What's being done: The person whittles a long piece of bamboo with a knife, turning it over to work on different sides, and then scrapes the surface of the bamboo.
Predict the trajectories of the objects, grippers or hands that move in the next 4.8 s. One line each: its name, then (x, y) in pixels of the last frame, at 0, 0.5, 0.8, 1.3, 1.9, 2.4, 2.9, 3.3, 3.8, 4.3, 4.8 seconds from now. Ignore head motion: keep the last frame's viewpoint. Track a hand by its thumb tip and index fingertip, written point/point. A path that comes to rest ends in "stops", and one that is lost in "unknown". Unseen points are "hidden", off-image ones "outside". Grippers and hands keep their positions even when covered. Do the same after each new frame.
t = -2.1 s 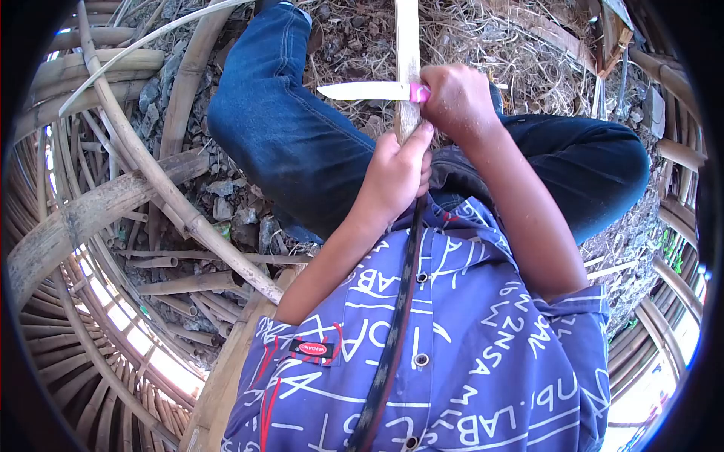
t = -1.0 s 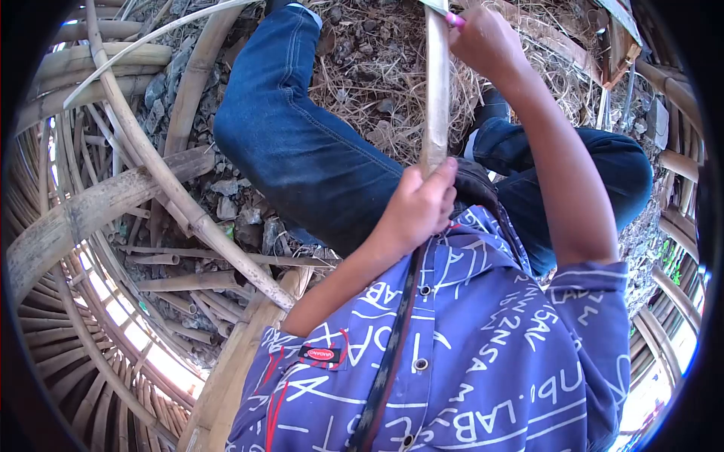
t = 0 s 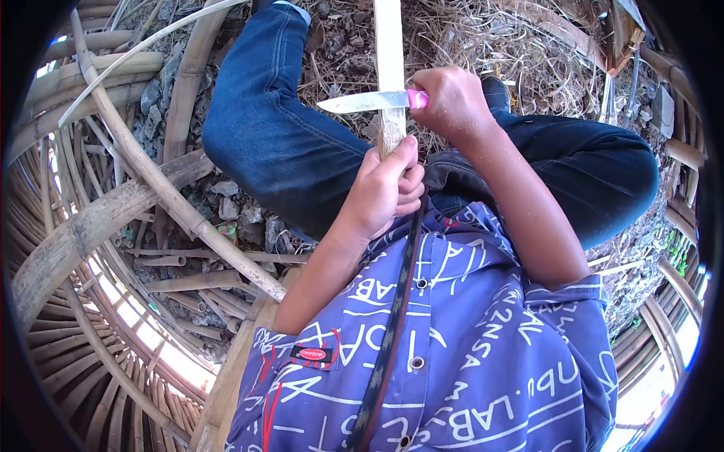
knife with pink handle: (387, 101) outside (364, 84) (379, 19) outside outside outside (396, 11) outside (375, 6) outside
long flat bamboo strip: (390, 62) (394, 31) (369, 15) (379, 37) (378, 30) (377, 24) (381, 33) (376, 28) (382, 36) (378, 49) (374, 48)
left hand: (409, 131)/(404, 164) (412, 149)/(403, 186) (365, 159)/(356, 196) (384, 162)/(375, 193) unknown
right hand: (411, 91)/(425, 93) (473, 4)/(479, 10) (399, 84)/(415, 92) (412, 24)/(419, 31) (394, 1)/(404, 4) outside outside/(424, 3) (427, 17)/(433, 25) outside (412, 9)/(420, 8) outside

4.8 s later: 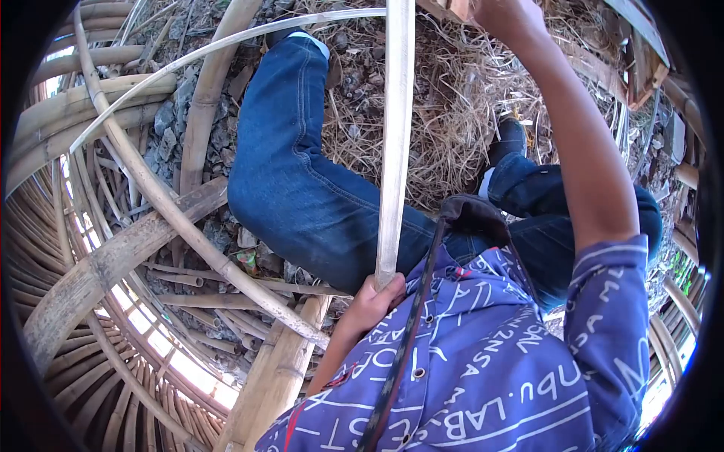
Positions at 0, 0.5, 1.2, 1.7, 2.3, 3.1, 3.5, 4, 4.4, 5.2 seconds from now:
knife with pink handle: (435, 54) (474, 46) (409, 41) (422, 9) (427, 6) (450, 2) (480, 20) (503, 92) (454, 49) (453, 127)
long flat bamboo strip: (398, 107) (407, 82) (398, 92) (392, 76) (402, 78) (416, 67) (438, 65) (423, 61) (432, 77) (485, 73)
left hand: (402, 272)/(393, 296) (354, 291)/(348, 308) (365, 277)/(353, 298) (364, 277)/(353, 297) (366, 281)/(355, 298) (361, 279)/(350, 297) (361, 278)/(349, 296) (357, 278)/(345, 299) (350, 299)/(342, 304) (446, 178)/(426, 168)
right hand: outside/(497, 12) (484, 68)/(485, 77) (440, 48)/(452, 54) (447, 15)/(455, 21) (454, 7)/(464, 16) outside/(481, 6) (493, 23)/(497, 27) (494, 91)/(499, 108) (417, 71)/(407, 83) (446, 150)/(440, 162)

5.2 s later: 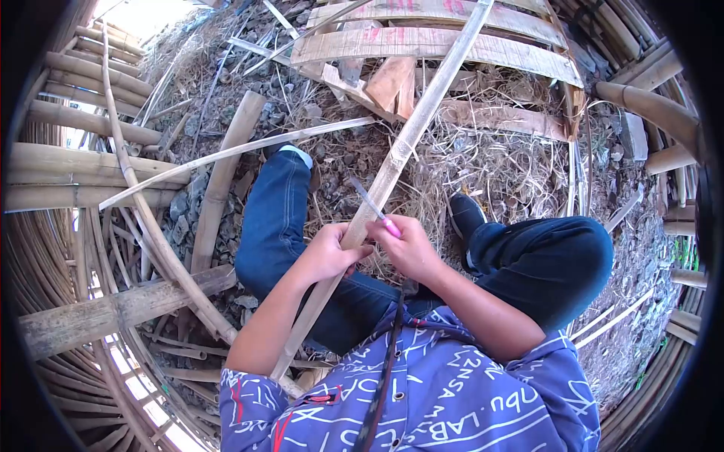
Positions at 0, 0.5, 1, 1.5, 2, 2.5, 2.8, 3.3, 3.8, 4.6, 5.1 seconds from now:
knife with pink handle: (374, 209) (416, 162) (441, 157) (433, 129) (460, 142) (445, 119) (403, 132) (406, 137) (407, 141) (402, 153) (411, 147)
long flat bamboo strip: (394, 167) (404, 151) (401, 145) (406, 133) (399, 128) (400, 130) (400, 137) (407, 143) (407, 147) (401, 168) (403, 170)
left hand: (376, 244)/(367, 241) (382, 221)/(375, 227) (378, 221)/(372, 227) (382, 216)/(375, 221) (381, 206)/(375, 214) (387, 184)/(383, 203) (385, 185)/(388, 209) (392, 194)/(389, 218) (396, 195)/(390, 218) (393, 216)/(388, 237) (394, 226)/(389, 247)
right hand: (368, 225)/(372, 235) (414, 163)/(433, 171) (426, 156)/(437, 172) (415, 147)/(417, 139) (447, 152)/(453, 150) (435, 126)/(440, 152) (420, 135)/(436, 147) (424, 136)/(430, 141) (429, 139)/(441, 144) (423, 144)/(438, 149) (431, 144)/(445, 150)

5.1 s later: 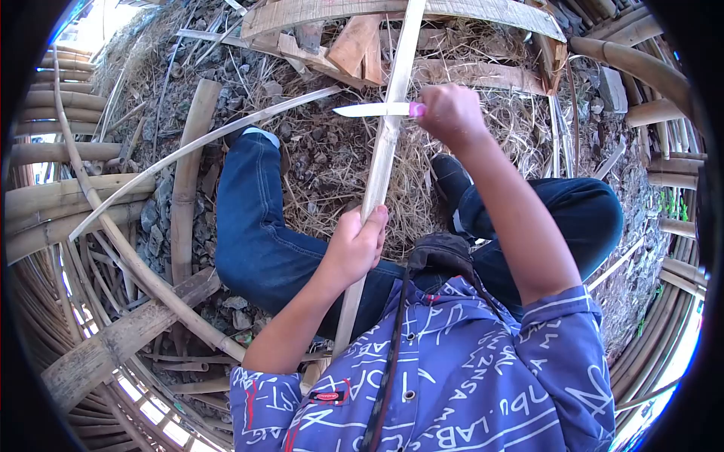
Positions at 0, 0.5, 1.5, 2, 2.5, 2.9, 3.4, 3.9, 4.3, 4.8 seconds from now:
knife with pink handle: (390, 110) (372, 109) (363, 109) (353, 101) (373, 119) (385, 99) (383, 100) (452, 86) (482, 56) (390, 80)
long flat bamboo strip: (387, 136) (371, 140) (360, 150) (360, 147) (378, 147) (386, 139) (384, 149) (383, 151) (341, 145) (381, 144)
left hand: (384, 202)/(382, 226) (377, 205)/(376, 232) (372, 216)/(370, 241) (376, 209)/(373, 234) (368, 209)/(361, 234) (378, 200)/(370, 225) (379, 208)/(373, 232) (367, 212)/(360, 233) (338, 207)/(332, 231) (371, 209)/(363, 233)
right hand: (413, 104)/(429, 110) (399, 94)/(412, 99) (386, 106)/(403, 111) (384, 92)/(389, 94) (393, 130)/(403, 137) (412, 88)/(422, 92) (408, 97)/(420, 105) (472, 83)/(478, 85) (498, 69)/(507, 76) (414, 73)/(434, 83)

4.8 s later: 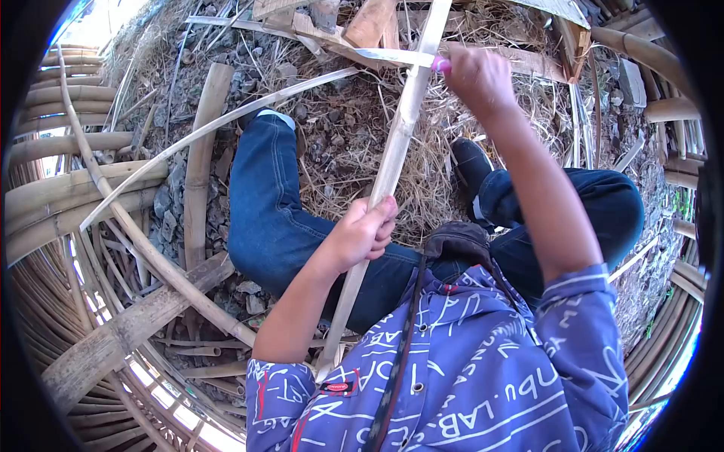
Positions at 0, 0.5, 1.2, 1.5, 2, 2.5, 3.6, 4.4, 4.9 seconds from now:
knife with pink handle: (412, 59) (506, 40) (395, 106) (422, 63) (448, 36) (428, 39) (423, 67) (493, 47) (472, 43)
long flat bamboo strip: (404, 124) (389, 128) (400, 126) (401, 127) (398, 126) (417, 131) (389, 129) (394, 142) (406, 84)
left hand: (392, 193)/(384, 218) (373, 198)/(364, 221) (391, 197)/(386, 221) (395, 195)/(390, 220) (388, 195)/(383, 220) (401, 204)/(393, 228) (375, 197)/(369, 222) (367, 204)/(372, 236) (387, 151)/(387, 187)
right hand: (436, 53)/(457, 64) (525, 54)/(529, 65) (428, 93)/(440, 103) (451, 55)/(464, 65) (471, 39)/(484, 42) (452, 43)/(471, 55) (452, 62)/(471, 76) (513, 54)/(527, 63) (499, 65)/(511, 75)

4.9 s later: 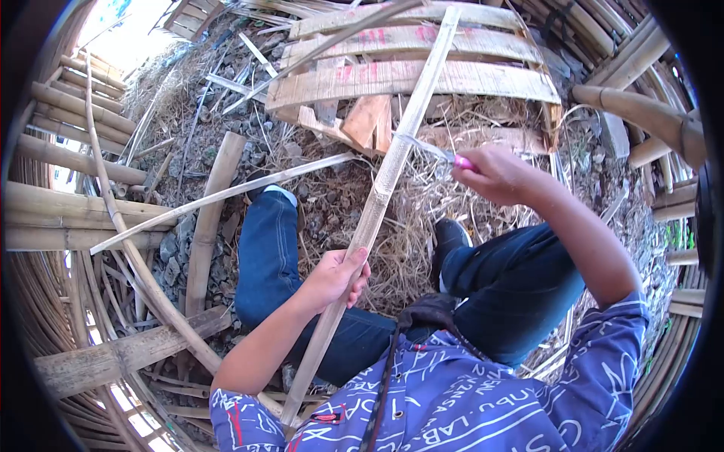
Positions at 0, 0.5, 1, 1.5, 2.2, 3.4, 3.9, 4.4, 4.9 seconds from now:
knife with pink handle: (437, 153) (407, 166) (411, 166) (448, 109) (404, 150) (429, 117) (383, 178) (452, 105) (376, 185)
long flat bamboo strip: (382, 190) (390, 171) (403, 177) (401, 191) (388, 187) (387, 203) (381, 198) (388, 223) (370, 203)
left hand: (364, 245)/(364, 273) (391, 229)/(378, 245) (401, 244)/(394, 242) (389, 265)/(389, 244) (376, 261)/(366, 235) (370, 274)/(361, 255) (365, 266)/(358, 251) (368, 286)/(358, 265) (361, 269)/(351, 252)
right hand: (457, 172)/(470, 176) (415, 185)/(433, 190) (430, 170)/(443, 179) (458, 120)/(471, 134) (425, 153)/(441, 159) (443, 131)/(454, 146) (406, 181)/(416, 184) (464, 117)/(472, 128) (398, 191)/(412, 196)

